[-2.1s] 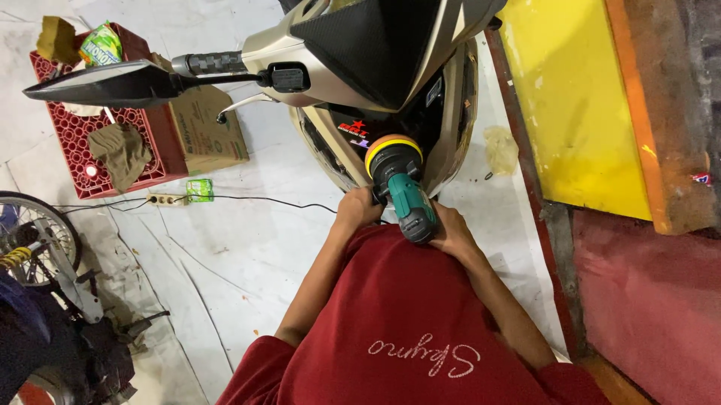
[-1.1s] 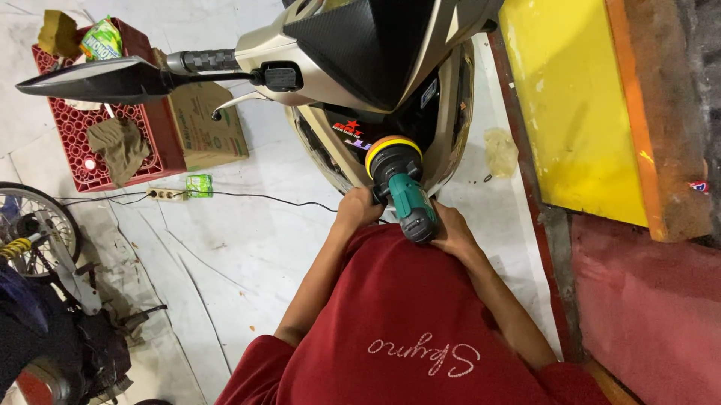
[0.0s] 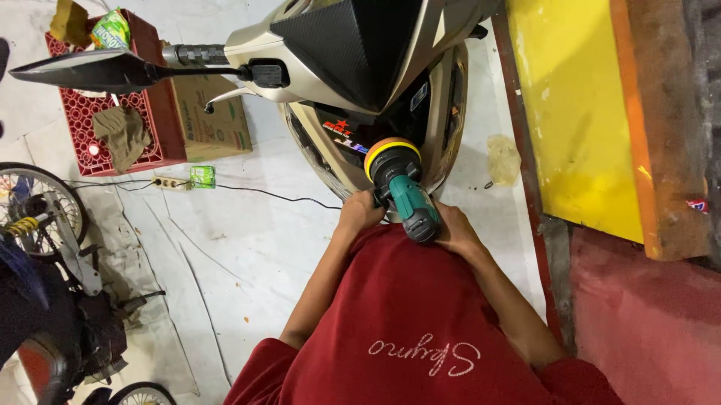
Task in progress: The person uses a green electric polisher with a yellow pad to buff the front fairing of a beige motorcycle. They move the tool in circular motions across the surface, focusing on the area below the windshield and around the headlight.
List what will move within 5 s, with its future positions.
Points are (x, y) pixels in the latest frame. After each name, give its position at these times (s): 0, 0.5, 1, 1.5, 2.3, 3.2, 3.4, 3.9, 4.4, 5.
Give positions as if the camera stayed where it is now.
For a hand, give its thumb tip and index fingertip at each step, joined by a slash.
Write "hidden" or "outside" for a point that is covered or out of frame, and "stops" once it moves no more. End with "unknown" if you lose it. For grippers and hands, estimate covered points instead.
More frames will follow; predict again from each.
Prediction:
green electric polisher with yellow pad: (403, 189) (411, 186) (416, 182) (418, 173) (417, 169) (413, 180) (411, 182) (406, 190) (405, 192) (401, 194)
left hand: (384, 203)/(379, 196) (392, 203)/(388, 196) (395, 202)/(388, 193) (402, 190)/(391, 187) (399, 186)/(387, 179) (393, 195)/(386, 190) (389, 196)/(384, 191) (385, 201)/(377, 201) stops
right hand: (419, 230)/(422, 204) (430, 226)/(428, 197) (439, 222)/(432, 190) (437, 213)/(437, 196) (433, 209)/(436, 198) (429, 221)/(427, 196) (423, 225)/(426, 201) (415, 232)/(419, 202) (417, 229)/(418, 207) (415, 232)/(416, 208)

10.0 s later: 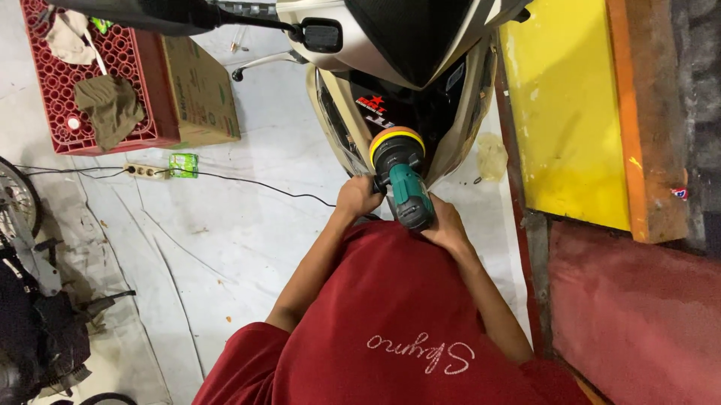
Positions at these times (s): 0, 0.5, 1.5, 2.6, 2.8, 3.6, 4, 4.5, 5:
green electric polisher with yellow pad: (403, 178) (405, 178) (408, 178) (411, 174) (411, 174) (417, 170) (417, 164) stops
left hand: (381, 190)/(373, 188) (383, 191)/(376, 189) (386, 191)/(379, 188) (388, 190)/(383, 185) (389, 190)/(385, 185) (391, 189)/(388, 181) (393, 185)/(386, 178) (393, 181)/(384, 177) (387, 183)/(383, 175)
right hand: (411, 222)/(418, 199) (413, 221)/(419, 199) (416, 219)/(423, 199) (420, 215)/(425, 197) (424, 217)/(427, 197) (430, 210)/(432, 196) (434, 202)/(434, 190) (441, 202)/(437, 188) (425, 210)/(433, 205)

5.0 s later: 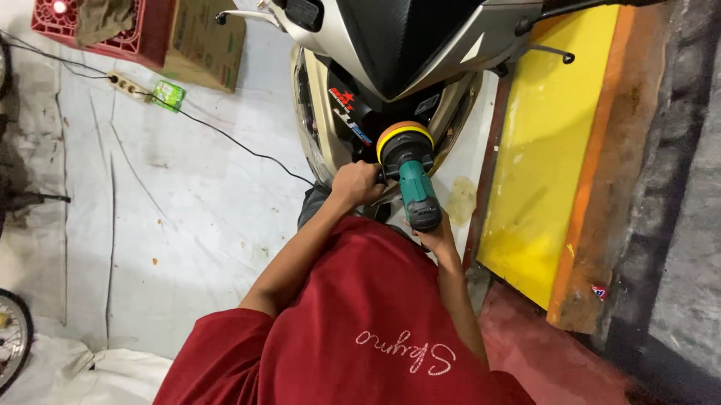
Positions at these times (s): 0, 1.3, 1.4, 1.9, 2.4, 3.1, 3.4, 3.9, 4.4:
green electric polisher with yellow pad: (412, 175) (416, 183) (415, 182) (410, 177) (405, 173) (396, 175) (390, 177) (381, 177) (375, 175)
left hand: (379, 185)/(377, 176) (383, 187)/(371, 181) (381, 187)/(369, 180) (372, 183)/(363, 178) (367, 182)/(362, 172) (362, 185)/(354, 177) (357, 189)/(351, 177) (351, 190)/(343, 181) (344, 189)/(339, 182)
right hand: (405, 221)/(413, 219) (400, 226)/(405, 229) (400, 224)/(405, 228) (396, 221)/(400, 226) (393, 219)/(399, 222) (390, 222)/(400, 221) (385, 224)/(396, 219) (380, 225)/(389, 212) (381, 225)/(388, 207)

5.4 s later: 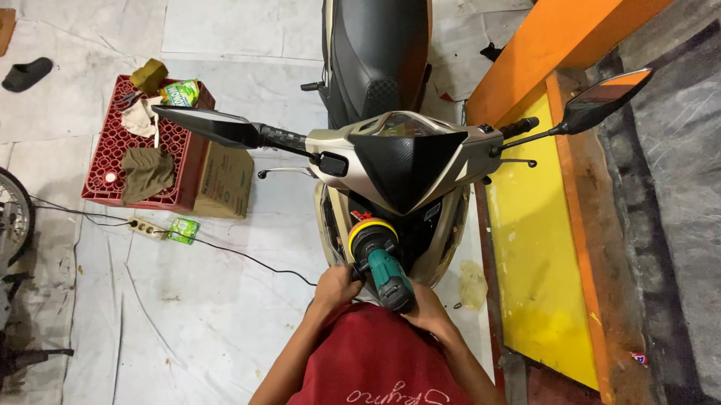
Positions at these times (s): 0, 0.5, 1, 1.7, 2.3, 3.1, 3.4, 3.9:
green electric polisher with yellow pad: (381, 264) (376, 265) (375, 262) (380, 263) (387, 267) (394, 273) stops
right hand: (394, 307)/(394, 283) (388, 305)/(389, 283) (389, 302)/(390, 281) (391, 306)/(394, 285) (397, 310)/(399, 286) (399, 317)/(405, 296) stops

